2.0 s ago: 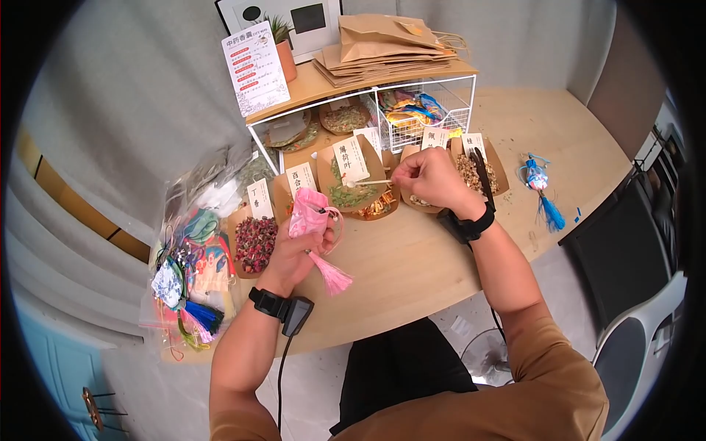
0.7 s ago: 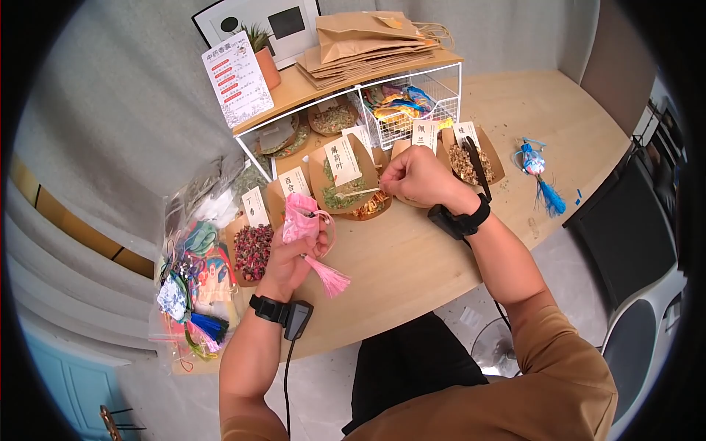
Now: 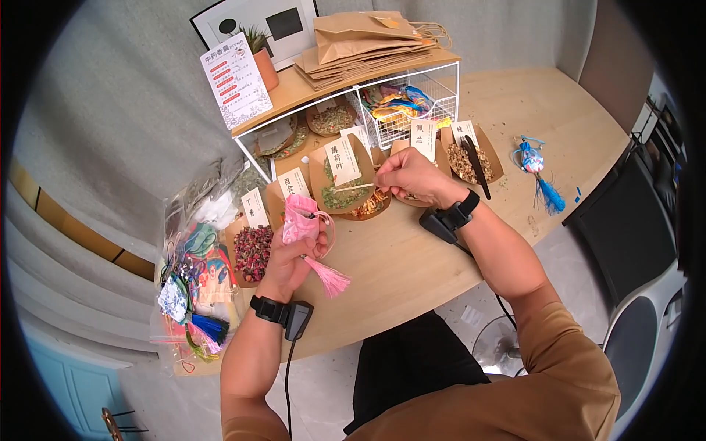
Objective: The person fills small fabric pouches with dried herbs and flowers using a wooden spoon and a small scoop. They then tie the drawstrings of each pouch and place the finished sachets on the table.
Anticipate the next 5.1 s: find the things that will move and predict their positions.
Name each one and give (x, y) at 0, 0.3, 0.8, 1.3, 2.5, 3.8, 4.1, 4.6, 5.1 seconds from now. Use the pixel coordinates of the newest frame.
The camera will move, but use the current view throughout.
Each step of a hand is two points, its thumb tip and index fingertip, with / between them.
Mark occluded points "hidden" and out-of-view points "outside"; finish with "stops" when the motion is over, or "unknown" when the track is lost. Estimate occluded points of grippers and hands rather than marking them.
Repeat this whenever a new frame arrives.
small wooden spoon: (355, 187) (354, 185) (351, 171) (339, 195) (353, 189) (357, 190) (354, 186) (356, 182) (359, 172)
right hand: (379, 183)/(380, 183) (377, 179)/(380, 181) (381, 166)/(383, 169) (371, 188)/(368, 185) (381, 181)/(382, 181) (380, 182)/(380, 184) (376, 182)/(377, 184) (377, 173)/(381, 177) (381, 166)/(383, 169)

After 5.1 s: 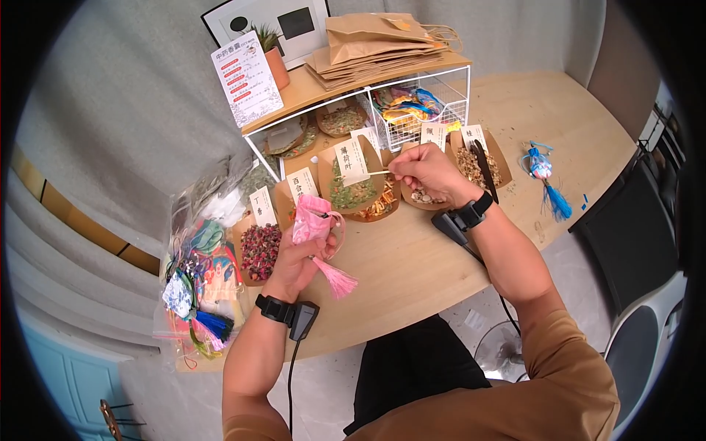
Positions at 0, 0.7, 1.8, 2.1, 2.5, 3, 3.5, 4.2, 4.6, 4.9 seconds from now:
small wooden spoon: (368, 174) (350, 194) (368, 185) (367, 191) (370, 183) (371, 194) (364, 189) (356, 184) (347, 188) (366, 172)
right hand: (391, 168)/(393, 172) (381, 183)/(377, 180) (394, 177)/(393, 176) (393, 182)/(394, 182) (395, 177)/(397, 179) (396, 186)/(397, 188) (389, 183)/(391, 185) (389, 179)/(389, 180) (385, 183)/(382, 178) (393, 171)/(393, 168)

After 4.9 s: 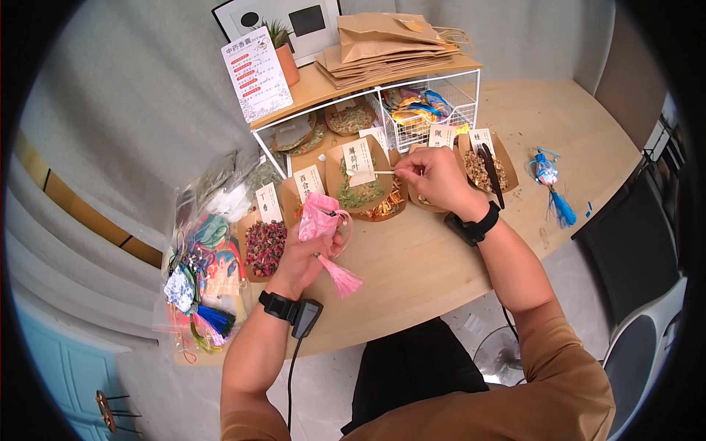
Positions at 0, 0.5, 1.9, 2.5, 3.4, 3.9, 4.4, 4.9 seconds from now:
small wooden spoon: (375, 172) (376, 189) (360, 194) (362, 170) (376, 179) (378, 192) stops
right hand: (402, 172)/(402, 169) (402, 182)/(400, 180) (395, 186)/(392, 185) (396, 173)/(396, 170) (402, 177)/(405, 180) (403, 185)/(405, 188) stops

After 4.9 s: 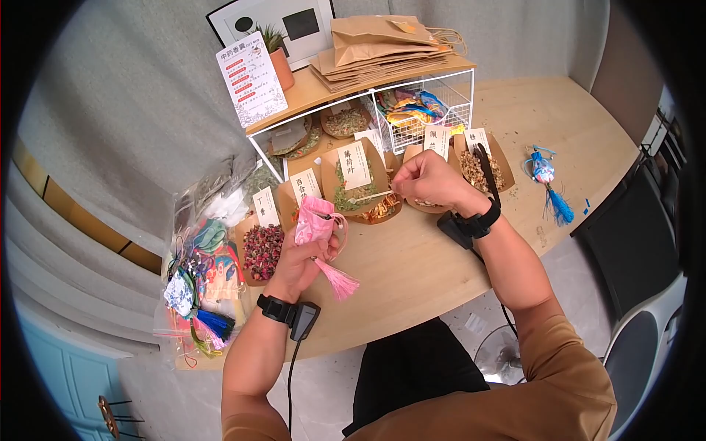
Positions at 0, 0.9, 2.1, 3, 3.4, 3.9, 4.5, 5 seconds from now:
small wooden spoon: (373, 196) (370, 194) (368, 187) (352, 183) (374, 186) (372, 197) (367, 189) (357, 184)
right hand: (398, 189)/(399, 192) (391, 186)/(395, 188) (392, 183)/(393, 185) (390, 181)/(388, 178) (401, 179)/(404, 182) (397, 191)/(400, 193) (391, 184)/(392, 187) (393, 180)/(392, 181)

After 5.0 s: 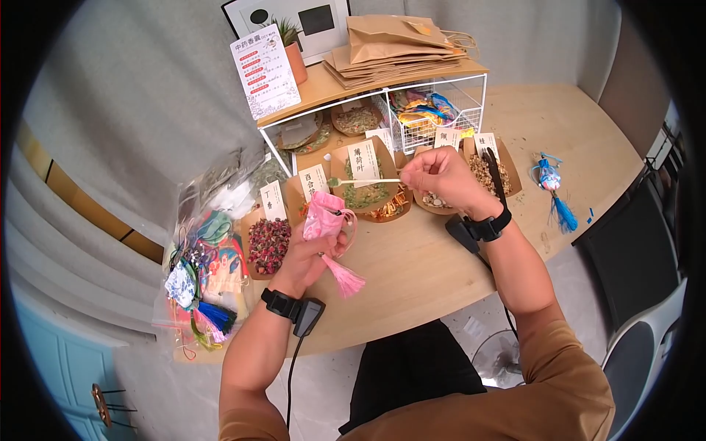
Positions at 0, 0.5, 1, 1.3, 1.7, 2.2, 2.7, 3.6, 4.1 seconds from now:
small wooden spoon: (370, 181) (363, 180) (389, 158) (390, 164) (378, 190) (375, 182) (373, 197) (368, 200) (368, 200)
right hand: (405, 179)/(403, 180) (403, 181)/(401, 177) (416, 165)/(418, 165) (417, 169)/(417, 170) (411, 191)/(410, 189) (407, 187)/(405, 182) (399, 192)/(405, 191) (359, 150)/(360, 135) (358, 146)/(360, 135)

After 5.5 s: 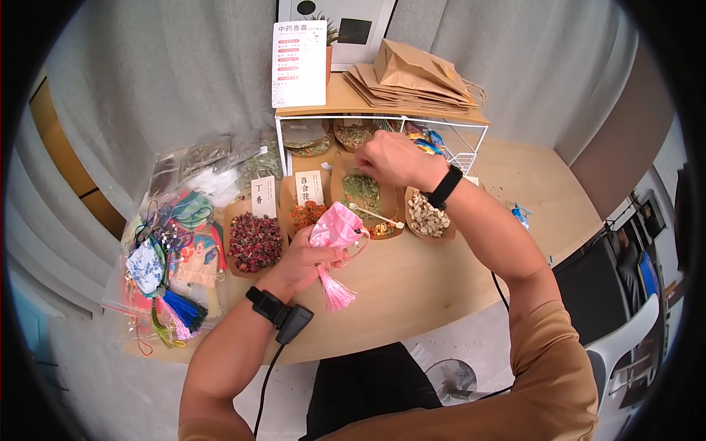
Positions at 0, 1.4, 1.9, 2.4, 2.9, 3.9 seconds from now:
right hand: (367, 167)/(373, 165) (373, 146)/(372, 142) (371, 139)/(361, 137) (363, 139)/(356, 137) (362, 148)/(352, 133) (392, 188)/(402, 182)

